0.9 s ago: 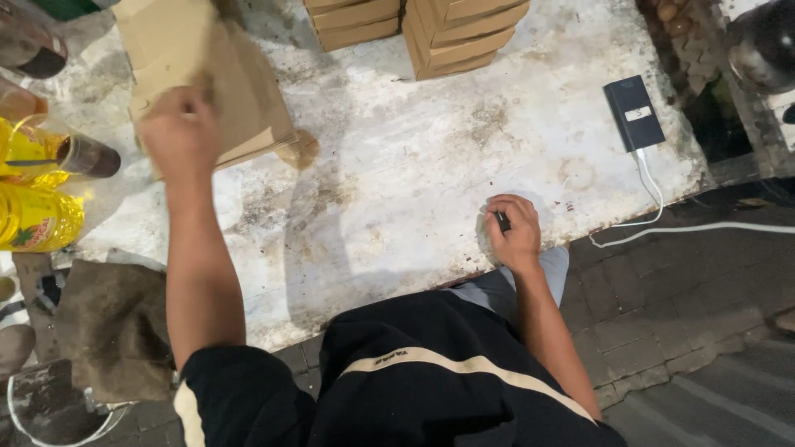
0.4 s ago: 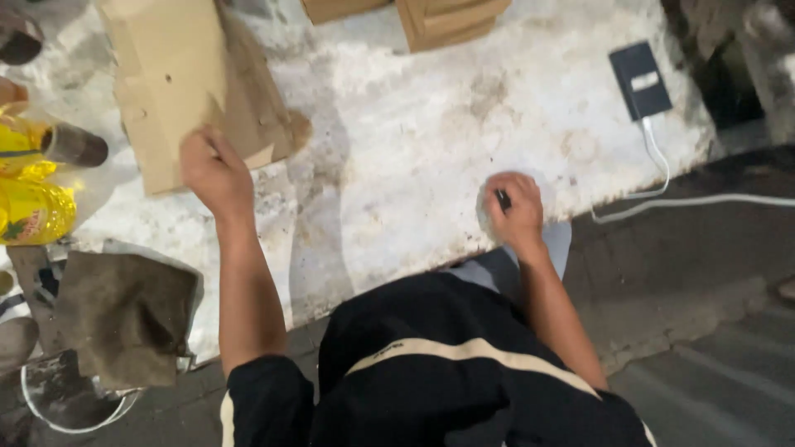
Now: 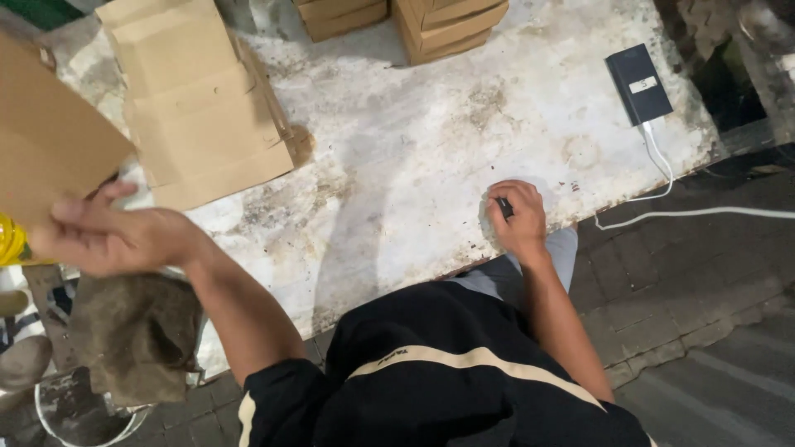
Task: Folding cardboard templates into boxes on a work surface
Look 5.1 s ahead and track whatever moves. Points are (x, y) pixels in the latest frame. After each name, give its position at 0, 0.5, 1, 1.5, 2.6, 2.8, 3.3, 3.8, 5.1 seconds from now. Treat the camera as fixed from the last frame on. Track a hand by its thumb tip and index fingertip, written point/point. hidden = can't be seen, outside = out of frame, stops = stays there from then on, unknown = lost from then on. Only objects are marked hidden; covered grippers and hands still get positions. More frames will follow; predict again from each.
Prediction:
brown cardboard box template: (50, 137) (456, 171) (467, 161) (455, 158) (449, 162) (445, 159) (443, 155) (466, 176) (484, 141)
left hand: (58, 208)/(68, 208) (454, 267)/(455, 260) (475, 257)/(472, 252) (460, 236)/(451, 232) (465, 242)/(467, 229) (465, 239)/(465, 224) (466, 234)/(464, 217) (423, 186)/(423, 172) (452, 213)/(447, 205)
right hand: (492, 202)/(489, 200) (514, 201)/(502, 194) (503, 218)/(506, 202) (475, 236)/(493, 210) (471, 246)/(496, 221) (469, 237)/(486, 222) (469, 232)/(468, 228) (533, 228)/(540, 228) (466, 224)/(470, 220)

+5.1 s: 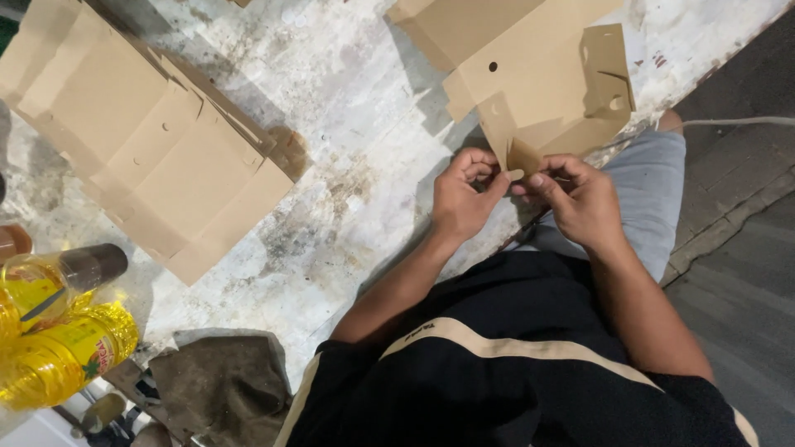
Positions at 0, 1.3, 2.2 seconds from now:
brown cardboard box template: (522, 56) (548, 91) (478, 144)
left hand: (507, 172)/(496, 162) (460, 168)/(454, 176) (427, 145)/(428, 146)
right hand: (529, 178)/(531, 169) (563, 207)/(557, 168) (564, 184)/(557, 131)

